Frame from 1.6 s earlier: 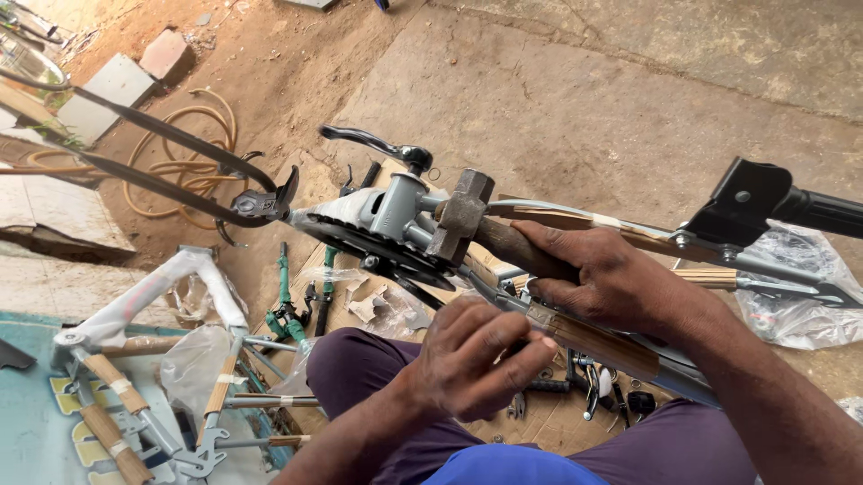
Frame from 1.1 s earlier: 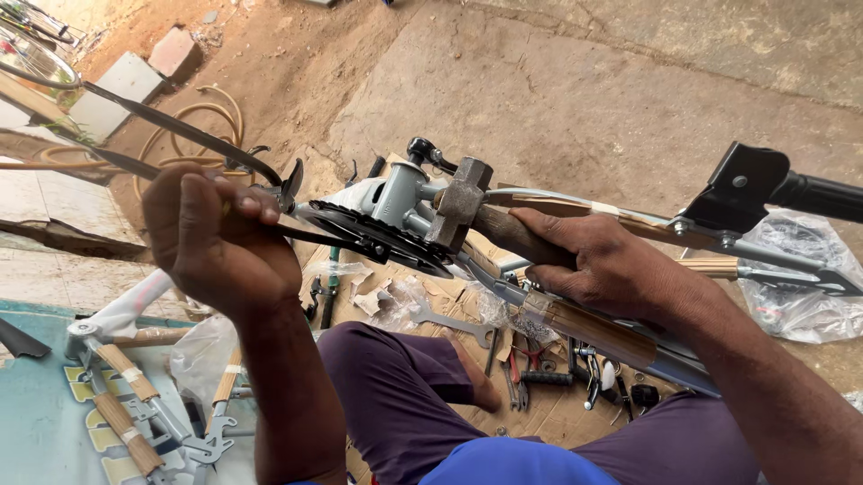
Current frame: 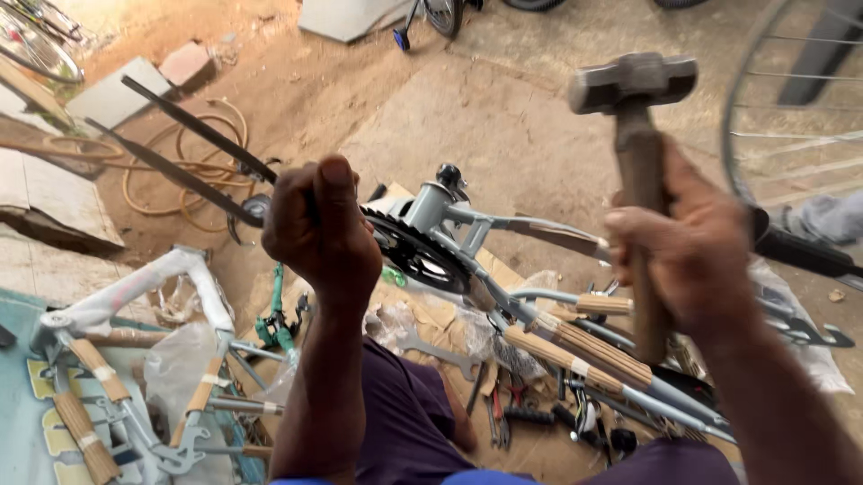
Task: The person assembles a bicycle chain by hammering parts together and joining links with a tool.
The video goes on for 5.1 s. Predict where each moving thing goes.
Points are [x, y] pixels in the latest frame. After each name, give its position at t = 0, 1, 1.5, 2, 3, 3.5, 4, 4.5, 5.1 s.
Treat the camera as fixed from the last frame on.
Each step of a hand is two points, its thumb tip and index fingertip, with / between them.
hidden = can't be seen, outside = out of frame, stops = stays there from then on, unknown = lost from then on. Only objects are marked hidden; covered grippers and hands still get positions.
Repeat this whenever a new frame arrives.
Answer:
wooden-handled hammer: [641, 168] [533, 457] [480, 407] [461, 384] [470, 459] stops
black crankset with chainring: [411, 251] [415, 235] [390, 230] [379, 209] stops
left hand: [335, 160]/[346, 184] [358, 242]/[373, 257] [485, 330]/[489, 307] [434, 444]/[447, 416] outside/[500, 472] [437, 476]/[444, 444] [444, 455]/[443, 444] [461, 454]/[459, 444] [460, 465]/[463, 451]
right hand: [616, 215]/[640, 127] [541, 476]/[537, 436] [482, 427]/[480, 413] [459, 436]/[457, 419] outside outside outside outside outside

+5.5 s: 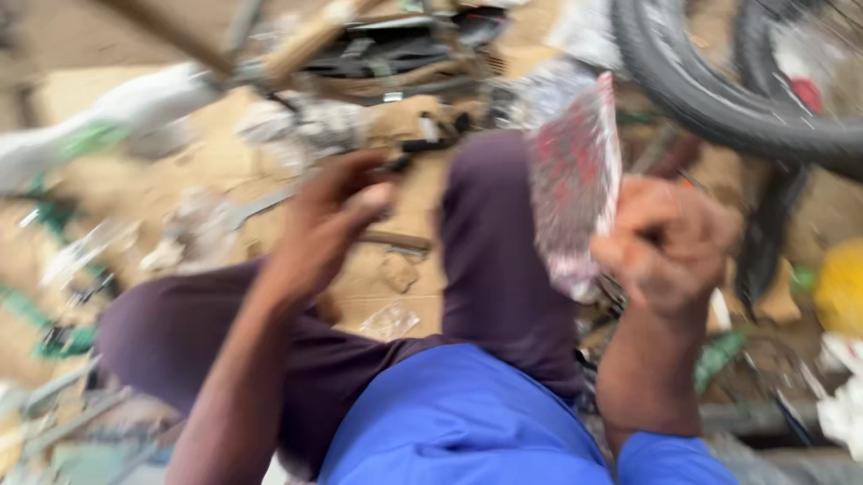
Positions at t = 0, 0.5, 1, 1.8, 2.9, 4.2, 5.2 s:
black bicycle chain: [573, 186] [365, 280] [404, 305] [390, 259] [334, 246] [322, 272] [366, 233]
clear plastic chain packet: [574, 186] [367, 288] [408, 308] [385, 262] [441, 234] hidden hidden
left hand: [378, 191]/[381, 160] [352, 241]/[343, 219] [367, 337]/[343, 332] [389, 309]/[381, 299] [249, 239]/[282, 209] [221, 283]/[285, 210] [268, 264]/[324, 214]
right hand: [601, 233]/[612, 240] [390, 271]/[337, 282] [444, 313]/[387, 320] [403, 283]/[373, 244] [402, 275]/[392, 267] [392, 275]/[369, 264] [418, 220]/[405, 215]

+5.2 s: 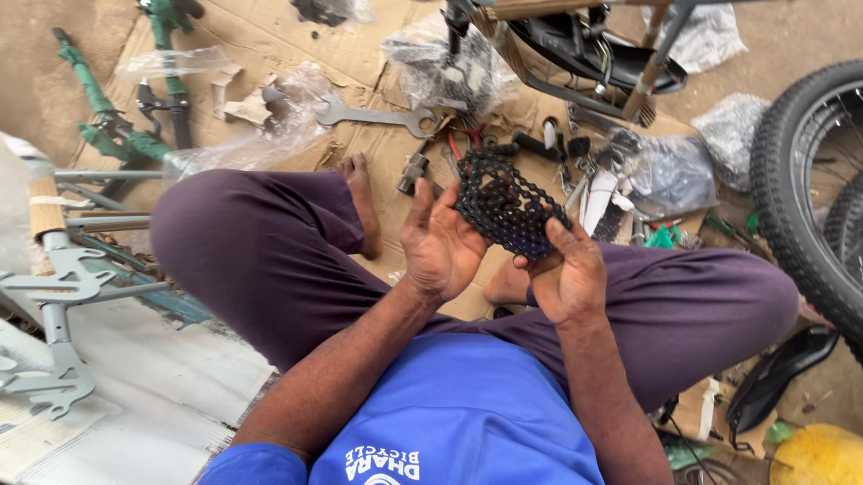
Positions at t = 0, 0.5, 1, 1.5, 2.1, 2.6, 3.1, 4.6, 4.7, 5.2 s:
black bicycle chain: [507, 205] [511, 212] [511, 217] [513, 222] [515, 225] [501, 261] [488, 256] [529, 185] [533, 185] [595, 152]
left hand: [415, 180]/[482, 166] [418, 181]/[485, 172] [421, 182]/[488, 176] [422, 185]/[490, 180] [424, 185]/[491, 182] [496, 213]/[511, 235] [493, 199]/[520, 244] [520, 199]/[533, 176] [524, 197]/[530, 177] [551, 153]/[545, 138]
right hand: [558, 221]/[545, 209] [583, 220]/[549, 216] [585, 219]/[557, 216] [593, 218]/[562, 216] [594, 216]/[562, 215] [556, 223]/[576, 202] [492, 288]/[477, 264] [554, 201]/[553, 158] [556, 199]/[557, 156] [704, 155]/[731, 150]

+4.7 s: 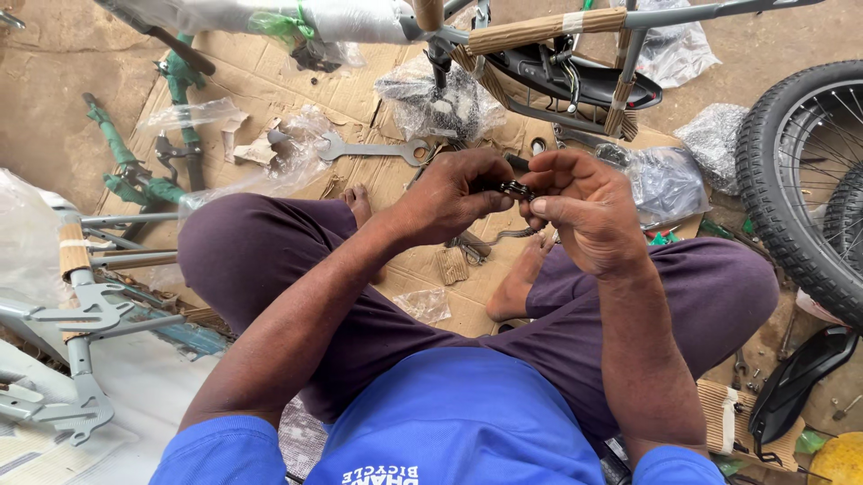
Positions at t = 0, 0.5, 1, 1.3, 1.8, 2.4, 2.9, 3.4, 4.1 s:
black bicycle chain: [515, 191] [560, 153] [547, 32] [483, 25] [401, 51] [592, 13] [474, 94] [514, 184] [424, 181]
left hand: [508, 203]/[512, 184] [522, 158]/[515, 145] [426, 60]/[430, 37] [293, 29]/[314, 24] outside outside [452, 45]/[449, 46] [523, 245]/[518, 203] [563, 185]/[569, 164]
right hand: [538, 203]/[535, 163] [659, 145]/[681, 138] [618, 76]/[642, 15] outside outside/[409, 14] outside/[860, 16] [560, 307]/[565, 301] [535, 363]/[530, 356] [545, 247]/[582, 211]

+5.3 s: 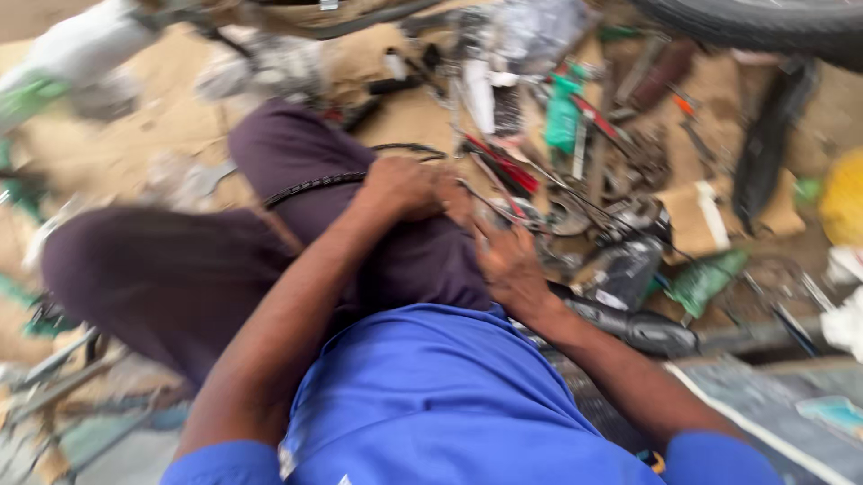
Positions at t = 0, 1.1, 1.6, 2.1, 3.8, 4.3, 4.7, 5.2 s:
black bicycle chain: [330, 182] [329, 182] [323, 189] [335, 195] [153, 89] [143, 112] [135, 129] [125, 151]
black keypad mobile phone: hidden hidden hidden hidden [518, 140] [698, 159] [711, 230] hidden
left hand: [439, 194]/[431, 188] [446, 212]/[430, 206] [445, 218]/[430, 207] [445, 212]/[435, 197] [37, 59]/[76, 84] unknown
right hand: [470, 265]/[471, 245] [465, 276]/[471, 232] [465, 269]/[463, 225] [489, 279]/[486, 240] [529, 166]/[517, 130] [723, 169]/[694, 161] [705, 236]/[720, 236] [644, 73]/[658, 62]

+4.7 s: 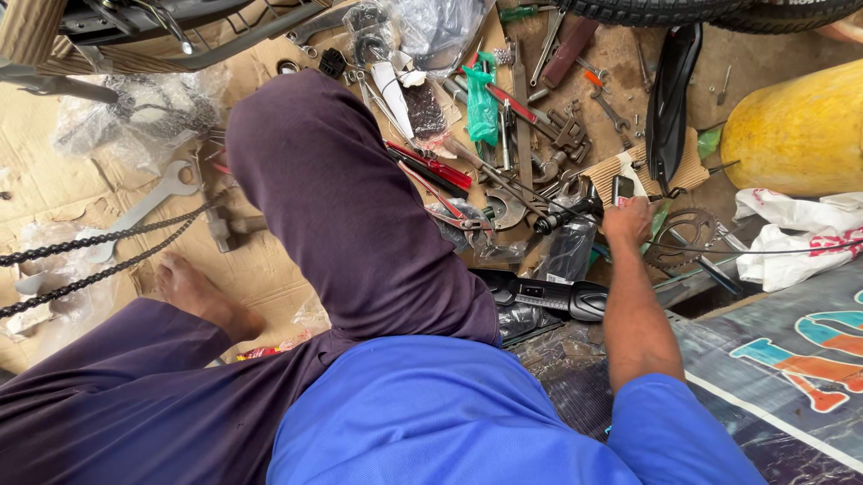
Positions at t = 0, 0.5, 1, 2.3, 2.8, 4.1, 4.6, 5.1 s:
red-handled pliers: hidden [239, 181] [239, 181] [239, 181] [246, 189] [254, 369] [118, 335] [126, 324]
right hand: [619, 198]/[632, 196] [521, 67]/[531, 55] outside [277, 186]/[285, 169] [258, 195]/[272, 184] [277, 394]/[266, 366] [225, 415]/[182, 307] [232, 397]/[189, 297]

